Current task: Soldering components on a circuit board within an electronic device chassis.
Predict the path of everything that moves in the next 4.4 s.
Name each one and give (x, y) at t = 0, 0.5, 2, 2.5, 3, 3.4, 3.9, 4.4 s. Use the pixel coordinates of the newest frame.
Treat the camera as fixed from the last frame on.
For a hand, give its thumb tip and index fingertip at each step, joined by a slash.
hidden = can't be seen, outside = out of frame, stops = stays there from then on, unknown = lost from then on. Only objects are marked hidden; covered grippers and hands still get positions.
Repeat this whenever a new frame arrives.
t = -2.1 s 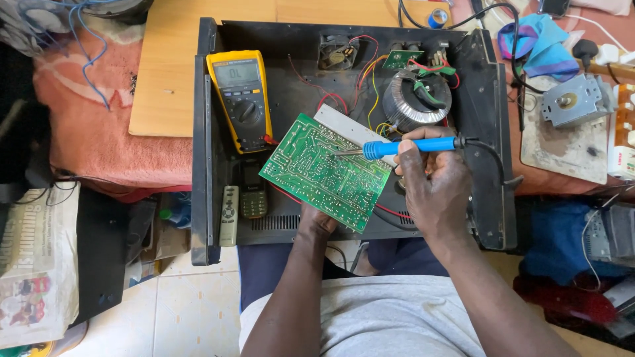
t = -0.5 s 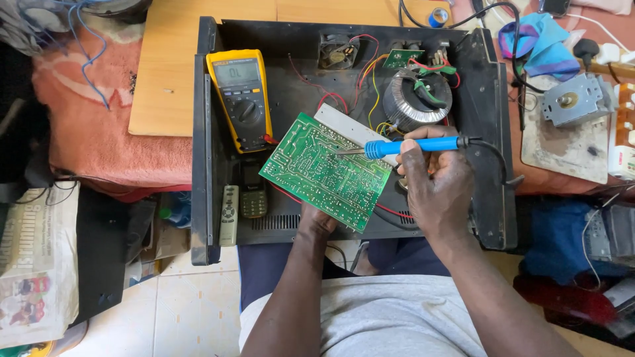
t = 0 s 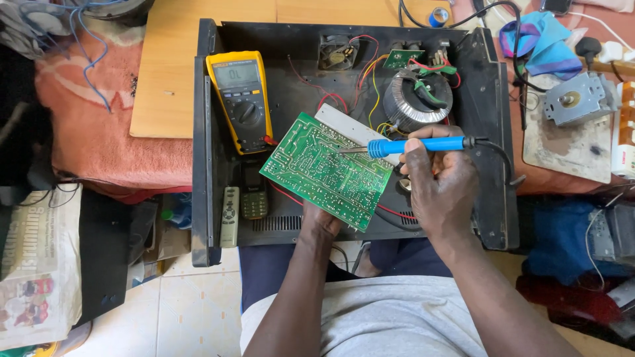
blue soldering iron: (407, 146) (419, 141) (435, 144) (440, 145) (447, 144) (447, 142) (446, 139) (441, 123)
green circuit board with heatsink: hidden (330, 168) (353, 173) (367, 172) (367, 172) (367, 172) (367, 172) (369, 166)
tiny dark electronic component: hidden hidden hidden hidden (379, 248) (396, 245) hidden hidden
right hand: (417, 141)/(414, 140) (433, 134)/(430, 134) (450, 138)/(445, 137) (458, 138)/(450, 138) (466, 136)/(457, 138) (465, 134)/(458, 137) (465, 131)/(457, 132) (462, 119)/(453, 118)

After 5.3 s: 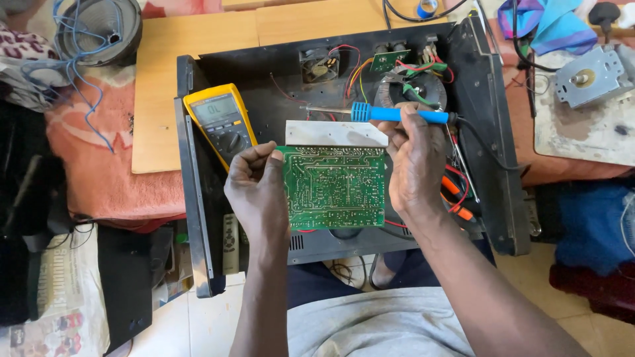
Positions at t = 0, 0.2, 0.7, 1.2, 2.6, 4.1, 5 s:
blue soldering iron: (385, 114) (380, 93) (379, 88) (420, 111) (438, 113) (419, 125) (405, 163)
green circuit board with heatsink: (334, 180) (330, 164) (334, 151) (335, 159) stops
small wooden brush with green tip: hidden hidden hidden hidden (321, 200) (270, 215) (298, 205)
left hand: (280, 154)/(273, 146) (278, 145)/(273, 138) (279, 133)/(274, 123) (355, 194)/(357, 191) (386, 208)/(384, 204) (284, 225)/(276, 207) (307, 199)/(302, 187)
right hand: (409, 109)/(402, 110) (408, 84)/(401, 84) (399, 81)/(394, 83) (446, 105)/(436, 104) (465, 112)/(453, 105) (437, 121)/(426, 124) (407, 165)/(407, 156)

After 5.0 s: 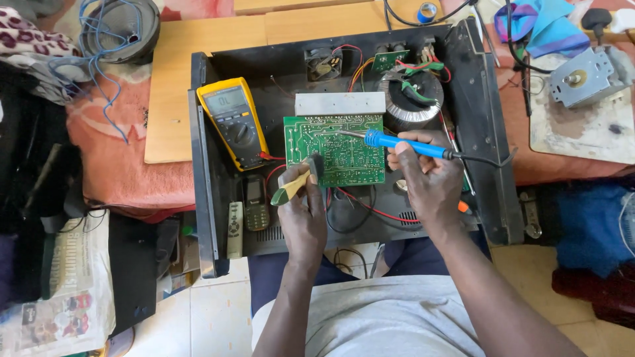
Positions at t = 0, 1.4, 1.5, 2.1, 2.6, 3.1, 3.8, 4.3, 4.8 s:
blue soldering iron: (397, 144) (382, 149) (383, 148) (412, 131) (397, 150) (393, 150) (393, 150) (392, 149) (410, 140)
small wooden brush with green tip: (297, 182) (289, 164) (295, 151) (311, 149) (298, 170) (297, 170) (296, 171) (296, 171) (317, 159)
left hand: (306, 176)/(301, 165) (305, 157)/(296, 144) (311, 145)/(300, 133) (330, 150)/(321, 155) (308, 164)/(308, 166) (307, 165)/(307, 166) (309, 166)/(308, 167) (310, 166)/(309, 167) (332, 157)/(321, 154)
right hand: (398, 145)/(399, 138) (385, 150)/(389, 142) (388, 149)/(391, 141) (420, 130)/(419, 127) (405, 147)/(402, 145) (401, 148)/(398, 145) (399, 149)/(398, 144) (400, 148)/(398, 143) (418, 138)/(416, 135)

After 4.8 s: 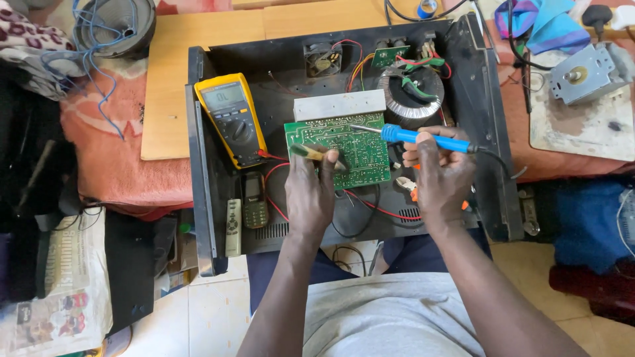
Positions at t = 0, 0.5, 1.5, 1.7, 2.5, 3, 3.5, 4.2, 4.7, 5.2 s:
blue soldering iron: (411, 137) (409, 141) (395, 147) (395, 147) (390, 149) (390, 146) (413, 136) (405, 138) (406, 163) (399, 173)
small wooden brush with green tip: (316, 156) (302, 172) (298, 172) (298, 172) (297, 172) (295, 172) (317, 159) (316, 191) (317, 194) (319, 203)
left hand: (332, 154)/(321, 150) (317, 168)/(316, 166) (314, 170)/(314, 165) (313, 170)/(313, 166) (314, 169)/(312, 165) (311, 170)/(309, 165) (337, 161)/(326, 152) (335, 186)/(325, 176) (335, 190)/(325, 179) (328, 199)/(324, 183)
right hand: (419, 134)/(417, 132) (419, 137)/(416, 135) (403, 145)/(400, 141) (404, 145)/(400, 141) (395, 148)/(394, 143) (394, 147)/(396, 141) (421, 138)/(421, 133) (411, 143)/(409, 134) (417, 164)/(414, 158) (403, 179)/(404, 166)

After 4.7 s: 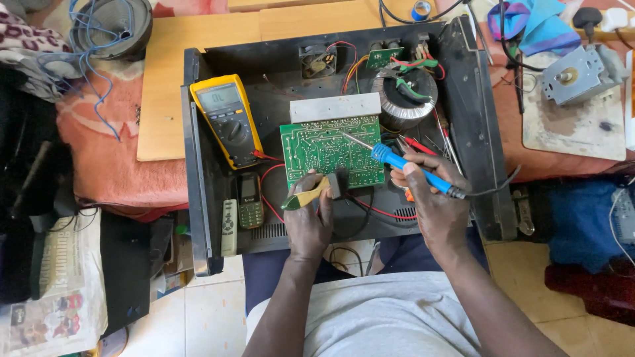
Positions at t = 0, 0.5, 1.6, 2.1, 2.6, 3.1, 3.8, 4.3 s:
blue soldering iron: (399, 162) (393, 172) (382, 174) (382, 175) (381, 174) (382, 174) (381, 174) (401, 167)
small wooden brush with green tip: (313, 193) (314, 202) (309, 203) (310, 203) (309, 202) (311, 202) (298, 196) (323, 174)
left hand: (330, 189)/(320, 179) (323, 198)/(319, 182) (317, 195)/(312, 183) (316, 194)/(312, 182) (316, 195)/(313, 182) (316, 195)/(313, 183) (305, 187)/(302, 174) (332, 159)/(334, 151)
right hand: (409, 163)/(408, 157) (397, 177)/(398, 165) (386, 182)/(385, 167) (386, 182)/(385, 167) (386, 181)/(385, 166) (386, 182)/(386, 166) (384, 180)/(384, 166) (405, 172)/(406, 161)

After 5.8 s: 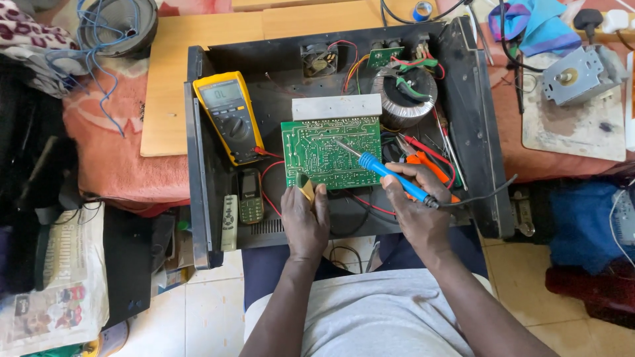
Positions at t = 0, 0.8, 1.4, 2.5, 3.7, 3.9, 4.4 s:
blue soldering iron: (384, 173) (382, 172) (382, 172) (399, 165) (415, 152) (418, 150) (420, 146)
small wooden brush with green tip: (309, 191) (308, 190) (309, 189) (285, 168) (312, 188) (317, 179) (306, 160)
left hand: (319, 189)/(316, 193) (320, 187)/(316, 196) (319, 187)/(317, 193) (297, 168)/(298, 181) (322, 191)/(318, 186) (334, 169)/(326, 164) (319, 159)/(322, 164)
right hand: (388, 176)/(389, 163) (385, 175)/(386, 164) (385, 176)/(385, 164) (407, 166)/(403, 156) (419, 155)/(419, 147) (423, 151)/(422, 144) (427, 148)/(425, 142)

